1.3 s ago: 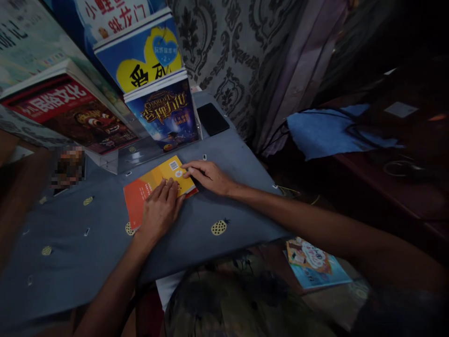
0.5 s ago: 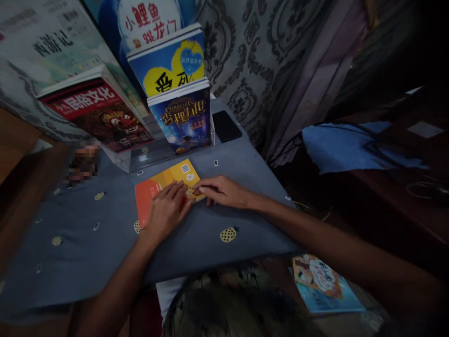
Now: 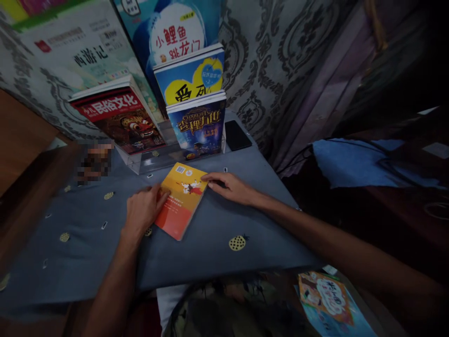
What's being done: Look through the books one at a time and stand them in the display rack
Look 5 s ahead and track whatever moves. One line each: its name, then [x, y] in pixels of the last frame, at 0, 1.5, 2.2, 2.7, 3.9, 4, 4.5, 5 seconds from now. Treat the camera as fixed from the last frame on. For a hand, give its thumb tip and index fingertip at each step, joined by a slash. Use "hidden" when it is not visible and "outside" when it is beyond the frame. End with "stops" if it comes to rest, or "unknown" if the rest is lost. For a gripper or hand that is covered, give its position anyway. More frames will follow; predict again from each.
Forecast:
orange and yellow storybook: [179, 198] [181, 194] [181, 194] [179, 193] [159, 202] [159, 201] stops
left hand: [167, 193]/[160, 190] [204, 216]/[202, 205] [204, 215]/[203, 208] [199, 220]/[202, 207] [188, 189]/[179, 181] [189, 188]/[180, 182] [188, 185]/[180, 180] [187, 183]/[180, 180]
right hand: [208, 184]/[199, 182] [208, 191]/[200, 187] [208, 200]/[197, 198] [206, 205]/[195, 205] [193, 179]/[190, 188] [196, 164]/[189, 169] stops

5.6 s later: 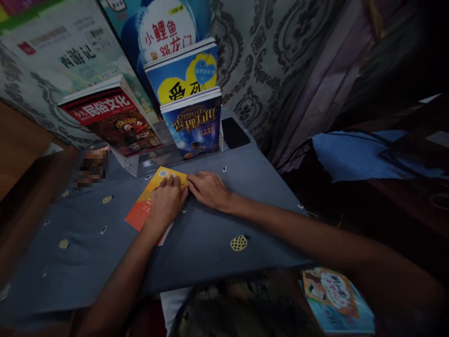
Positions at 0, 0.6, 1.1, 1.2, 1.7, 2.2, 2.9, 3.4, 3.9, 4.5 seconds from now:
orange and yellow storybook: [157, 202] [162, 206] [164, 201] [164, 201] [163, 204] [163, 203] [161, 196] [168, 209] [157, 203] [169, 206]
left hand: [185, 186]/[178, 180] [153, 193]/[149, 194] [178, 229]/[174, 205] [180, 230]/[174, 205] [179, 228]/[174, 207] [154, 215]/[148, 200] [137, 220]/[138, 199] [139, 221]/[144, 206] [123, 195]/[144, 199] [155, 195]/[158, 190]

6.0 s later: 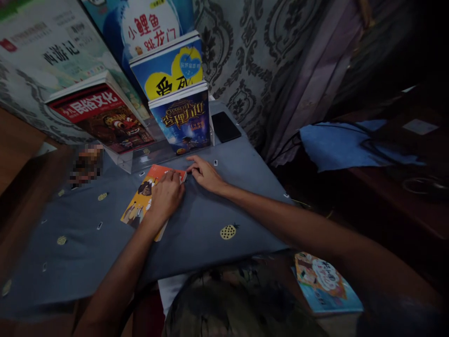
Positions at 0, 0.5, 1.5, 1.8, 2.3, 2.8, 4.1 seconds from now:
orange and yellow storybook: [154, 199] [154, 198] [153, 200] [156, 198] [156, 191] [153, 189] [149, 194]
left hand: [181, 182]/[179, 176] [180, 179]/[178, 177] [177, 178]/[178, 176] [165, 177]/[166, 171] [158, 174]/[159, 167] [169, 207]/[174, 193] [170, 214]/[173, 200]
right hand: [193, 170]/[183, 160] [193, 169]/[184, 158] [188, 180]/[177, 169] [174, 180]/[168, 169] [166, 175]/[161, 163] [165, 174]/[162, 165] [180, 208]/[165, 203]

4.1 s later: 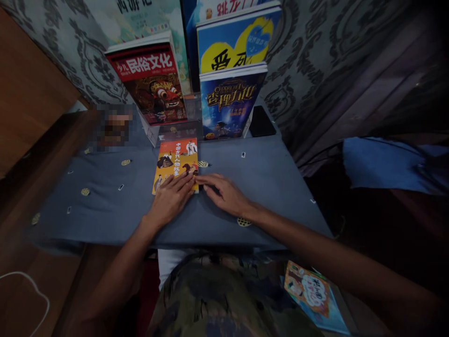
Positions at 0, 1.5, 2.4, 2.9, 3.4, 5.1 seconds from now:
orange and yellow storybook: [176, 167] [176, 168] [182, 171] [177, 169] [176, 168] [166, 163]
left hand: [192, 190]/[196, 179] [175, 156]/[173, 146] [170, 161]/[172, 150] [168, 157]/[171, 149] [168, 157]/[171, 152] [126, 141]/[142, 143]
right hand: [204, 187]/[190, 179] [186, 161]/[184, 150] [185, 172]/[185, 151] [184, 183]/[186, 164] [187, 185]/[189, 166] [181, 180]/[183, 152]

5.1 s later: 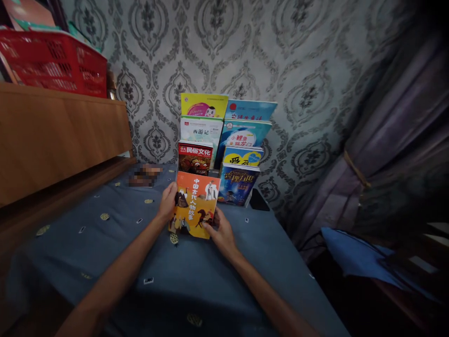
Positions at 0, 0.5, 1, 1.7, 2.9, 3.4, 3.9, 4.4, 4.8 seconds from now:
orange and yellow storybook: [194, 205] [189, 202] [191, 200] [190, 182] [196, 164] [194, 164] [196, 174] stops
right hand: [202, 222]/[206, 202] [202, 221]/[203, 205] [206, 216]/[204, 201] [202, 192]/[201, 186] [207, 174]/[206, 168] [205, 175]/[204, 168] [207, 178]/[208, 174] stops

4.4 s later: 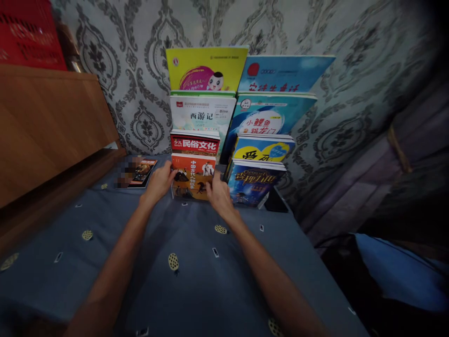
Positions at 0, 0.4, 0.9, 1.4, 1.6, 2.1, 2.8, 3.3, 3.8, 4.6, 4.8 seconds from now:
dark animal book with lion cover: [138, 172] [138, 172] [138, 172] [138, 172] [136, 171] [135, 170] [139, 175] [141, 206] [150, 235] [194, 246] [195, 246]
left hand: [175, 171]/[174, 171] [176, 170]/[174, 167] [175, 167]/[173, 164] [162, 157]/[163, 156] [147, 169]/[145, 167] [142, 182]/[138, 181] [139, 188]/[139, 184] [143, 198]/[143, 193] [153, 225]/[149, 211] [190, 220]/[190, 217] [183, 219]/[189, 206]
right hand: [209, 183]/[212, 171] [209, 182]/[212, 171] [211, 180]/[212, 171] [211, 177]/[214, 161] [213, 173]/[218, 156] [215, 173]/[210, 165] [220, 171]/[215, 165] [202, 186]/[198, 180] [188, 226]/[185, 222] [209, 231]/[202, 223] [189, 229]/[182, 220]

